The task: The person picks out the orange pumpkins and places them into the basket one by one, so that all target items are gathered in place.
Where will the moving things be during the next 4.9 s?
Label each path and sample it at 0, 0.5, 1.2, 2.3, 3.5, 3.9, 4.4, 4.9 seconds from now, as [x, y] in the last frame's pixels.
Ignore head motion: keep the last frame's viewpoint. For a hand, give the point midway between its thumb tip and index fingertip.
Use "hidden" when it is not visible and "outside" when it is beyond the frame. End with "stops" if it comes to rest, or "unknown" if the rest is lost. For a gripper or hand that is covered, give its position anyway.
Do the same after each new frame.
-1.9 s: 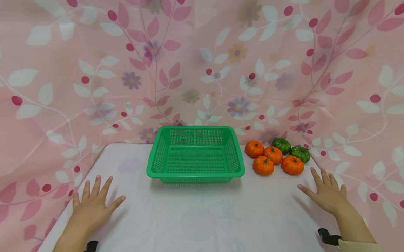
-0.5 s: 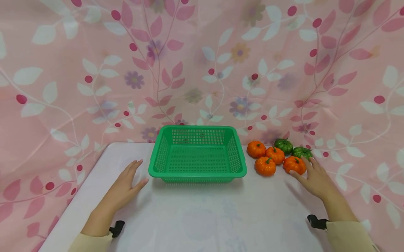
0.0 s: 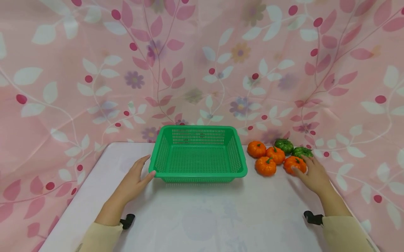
small orange pumpkin: [295, 165] [295, 165] [294, 165] [294, 165] [297, 161] [290, 156] [275, 149] [259, 144]
right hand: [297, 162] [296, 160] [295, 159] [295, 161] [297, 158] [290, 153] [275, 146] [258, 141]

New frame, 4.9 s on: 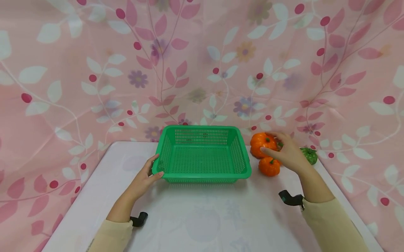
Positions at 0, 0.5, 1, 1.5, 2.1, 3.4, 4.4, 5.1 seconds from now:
small orange pumpkin: [263, 145] [243, 142] [225, 139] [208, 142] [199, 144] [191, 152] stops
right hand: [263, 141] [240, 139] [222, 136] [203, 140] [193, 140] [188, 148] [189, 146] [192, 143]

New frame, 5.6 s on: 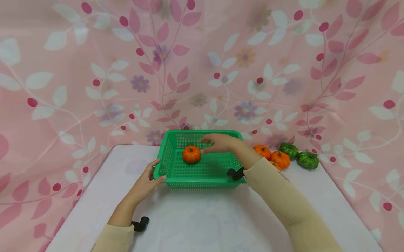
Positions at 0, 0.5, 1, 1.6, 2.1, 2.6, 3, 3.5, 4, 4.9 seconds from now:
right hand: [199, 148] [213, 151] [231, 154] [252, 154] [267, 160] [273, 165] [276, 167] [275, 170] stops

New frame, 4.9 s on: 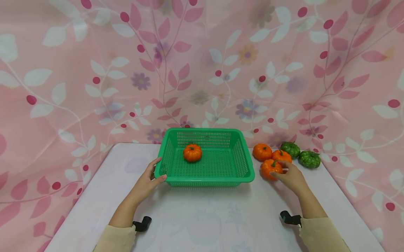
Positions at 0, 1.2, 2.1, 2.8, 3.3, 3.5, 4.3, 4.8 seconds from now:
small orange pumpkin: [271, 169] [277, 162] [259, 155] [235, 151] [220, 152] [213, 153] [193, 158] [190, 162]
right hand: [274, 168] [278, 160] [262, 154] [238, 151] [222, 151] [214, 152] [193, 157] [189, 160]

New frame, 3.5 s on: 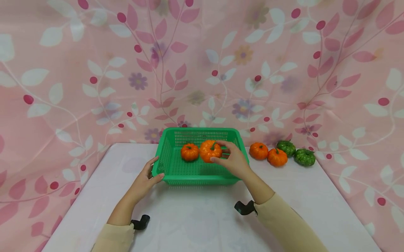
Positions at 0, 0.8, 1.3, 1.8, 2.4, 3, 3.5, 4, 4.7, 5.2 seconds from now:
small orange pumpkin: [210, 151] [191, 157] [187, 160] [186, 163] [186, 166] stops
right hand: [211, 150] [190, 156] [186, 159] [184, 160] [184, 163] [185, 164] [186, 165] [186, 162] [193, 151] [206, 150]

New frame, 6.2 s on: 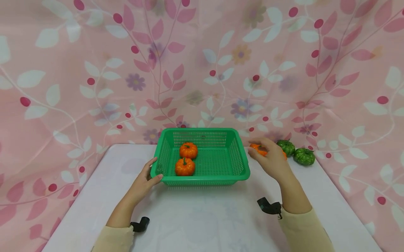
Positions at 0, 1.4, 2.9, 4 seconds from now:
small orange pumpkin: [283, 155] [283, 155] [274, 157] [275, 157]
right hand: [247, 146] [279, 150] [277, 152] [278, 154]

